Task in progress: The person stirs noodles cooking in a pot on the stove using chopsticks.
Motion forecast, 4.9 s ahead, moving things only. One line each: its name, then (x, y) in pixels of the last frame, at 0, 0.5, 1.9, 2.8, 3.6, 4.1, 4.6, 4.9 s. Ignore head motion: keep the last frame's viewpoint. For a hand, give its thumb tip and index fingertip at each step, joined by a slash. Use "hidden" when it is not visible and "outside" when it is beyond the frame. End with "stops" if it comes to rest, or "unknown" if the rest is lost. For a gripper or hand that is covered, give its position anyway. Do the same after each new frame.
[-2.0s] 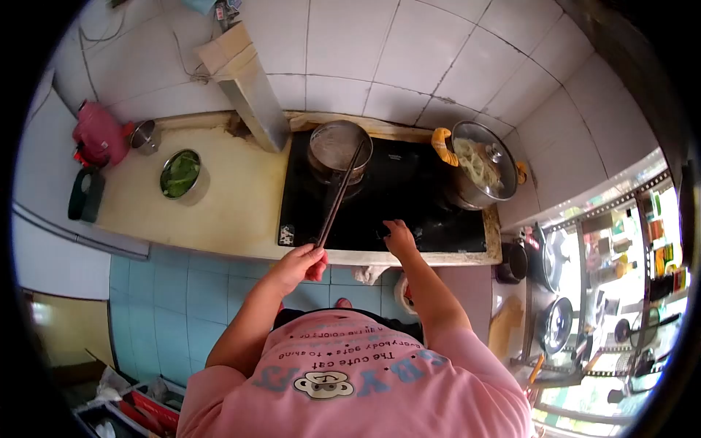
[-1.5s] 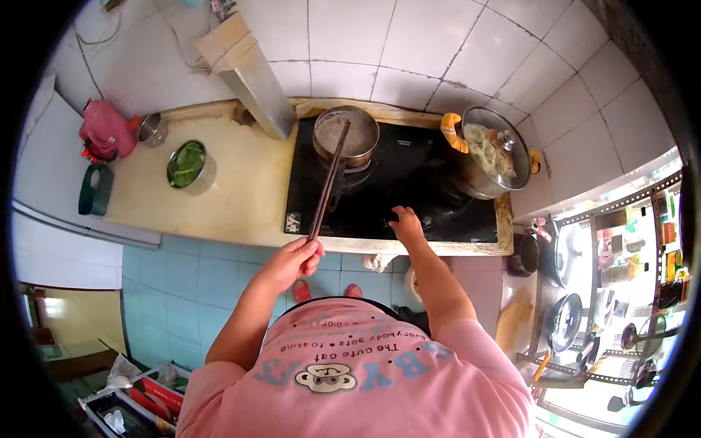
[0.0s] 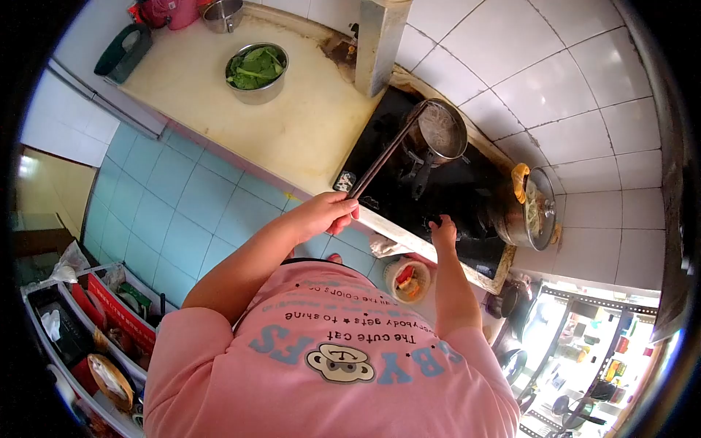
dark wooden chopsticks: (386, 154) (385, 155) (409, 166) hidden (412, 164) stops
left hand: (356, 201)/(355, 218) (353, 201)/(352, 218) (371, 210)/(366, 228) unknown

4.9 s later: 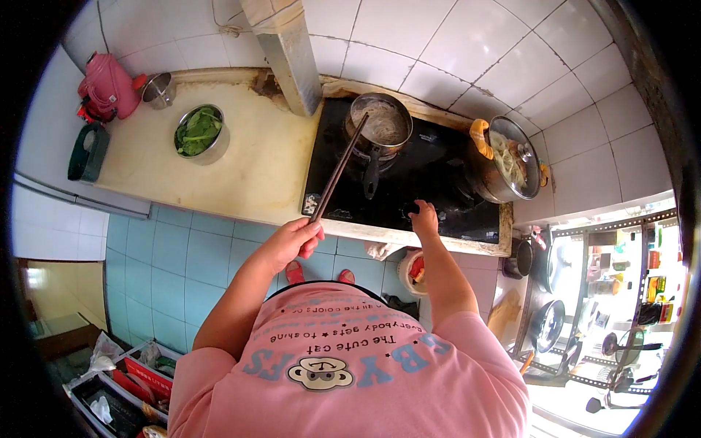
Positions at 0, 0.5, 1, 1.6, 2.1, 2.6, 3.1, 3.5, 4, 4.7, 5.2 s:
dark wooden chopsticks: (340, 169) (340, 168) (399, 155) (421, 107) (424, 124) (414, 112) (426, 106) (415, 129) (388, 107) (422, 127) (445, 134)
left hand: (318, 223)/(320, 239) (319, 222)/(320, 238) (382, 201)/(382, 218) (376, 186)/(361, 169) (376, 190)/(372, 178) (376, 191)/(374, 180) (377, 191)/(373, 179) (377, 190)/(370, 174) (377, 189)/(368, 173) (376, 189)/(374, 177) (377, 191)/(373, 177)
right hand: (411, 214)/(418, 201) (414, 212)/(422, 196) (382, 202)/(374, 184) (431, 106)/(430, 105) (429, 117)/(430, 118) (436, 100)/(436, 104) (435, 101)/(437, 100) (419, 121)/(422, 122) (397, 97)/(398, 101) (430, 119)/(431, 119) (461, 149)/(462, 143)

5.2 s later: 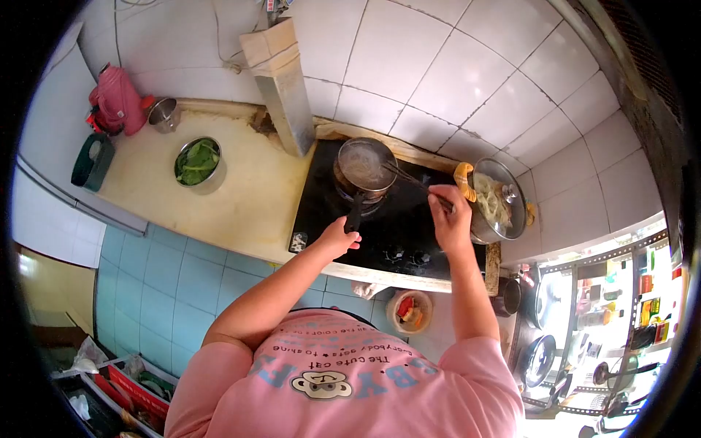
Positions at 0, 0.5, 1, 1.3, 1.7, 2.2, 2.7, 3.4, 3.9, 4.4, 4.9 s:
dark wooden chopsticks: (417, 183) (404, 214) (230, 189) (192, 180) (197, 175) (205, 177) (250, 196) (369, 186) (362, 168) (414, 178) (408, 205)
steel bowl of leafy greens: (199, 163) (199, 163) (195, 164) (197, 162) (196, 162) (211, 166) (256, 179) (265, 181) stops
left hand: (357, 234)/(354, 220) (334, 210)/(334, 216) (201, 179)/(205, 185) (195, 178)/(202, 181) (197, 179)/(199, 171) (205, 185)/(210, 176) (249, 197)/(255, 190) (252, 195)/(257, 194) (238, 199)/(235, 202) (288, 203)/(283, 195) (322, 214)/(320, 206)
right hand: (432, 197)/(433, 191) (410, 230)/(408, 221) (250, 228)/(238, 216) (215, 221)/(192, 207) (214, 213)/(194, 200) (221, 216)/(201, 202) (261, 240)/(243, 221) (379, 212)/(381, 203) (370, 176)/(372, 171) (421, 194)/(424, 185) (407, 221)/(408, 212)

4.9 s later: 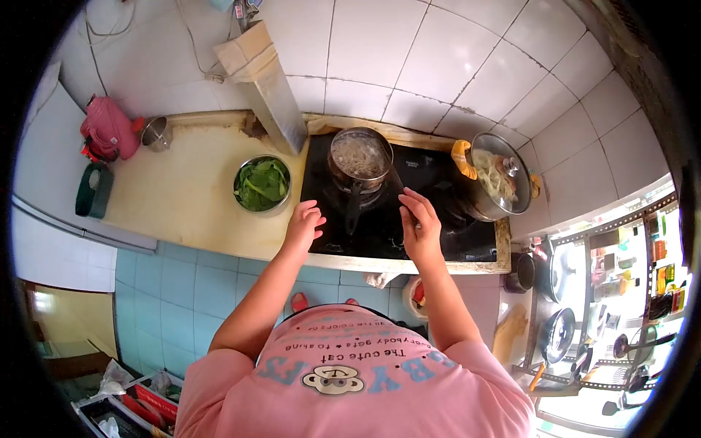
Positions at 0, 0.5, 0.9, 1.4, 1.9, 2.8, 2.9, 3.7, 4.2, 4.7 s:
dark wooden chopsticks: (401, 191) (387, 192) (379, 202) (378, 205) (377, 203) hidden hidden (414, 194) (423, 200) (402, 182)
left hand: (317, 210)/(315, 202) (316, 218)/(316, 210) (322, 224)/(325, 216) (327, 224)/(330, 218) unknown
right hand: (402, 208)/(401, 198) (395, 213)/(394, 202) (383, 233)/(380, 221) (381, 240)/(379, 229) (381, 240)/(378, 228) unknown

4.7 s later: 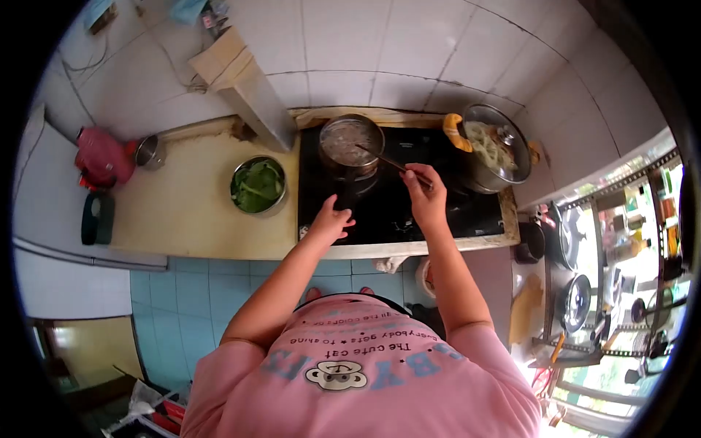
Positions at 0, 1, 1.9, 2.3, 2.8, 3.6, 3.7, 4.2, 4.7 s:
dark wooden chopsticks: (392, 163) (377, 124) (379, 167) (315, 188) (259, 185) (252, 184) stops
left hand: (351, 211)/(334, 197) (343, 211)/(332, 198) (331, 214)/(324, 203) (305, 204)/(319, 201) (267, 208)/(274, 212) (246, 201)/(243, 200) (247, 201)/(244, 199) (255, 201)/(247, 198) (261, 200)/(242, 188)
right hand: (408, 173)/(406, 168) (379, 126)/(380, 122) (387, 183)/(386, 173) (323, 223)/(311, 209) (292, 260)/(277, 242) (341, 275)/(335, 259) (345, 274)/(339, 258) stops

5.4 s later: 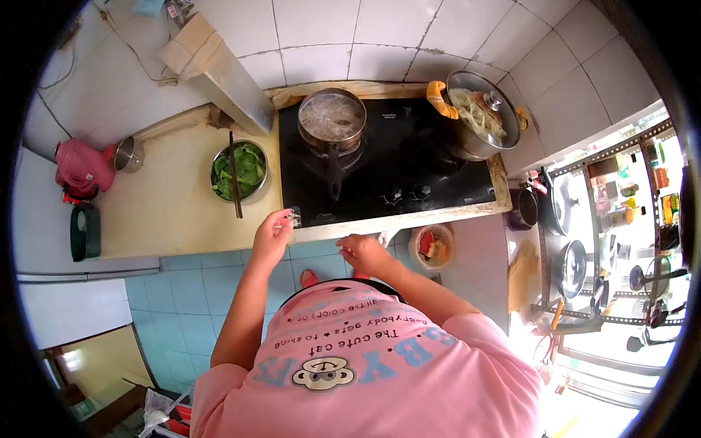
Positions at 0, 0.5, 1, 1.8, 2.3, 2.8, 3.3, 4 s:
left hand: (292, 224)/(289, 211) (282, 231)/(280, 217) (276, 232)/(274, 219) (329, 220)/(329, 191) unknown
right hand: (346, 251)/(343, 243) (388, 195)/(401, 184) (385, 193)/(396, 186) (386, 194)/(396, 186) (386, 194)/(396, 185) (387, 195)/(397, 185) (388, 194)/(399, 183) (342, 231)/(336, 200)

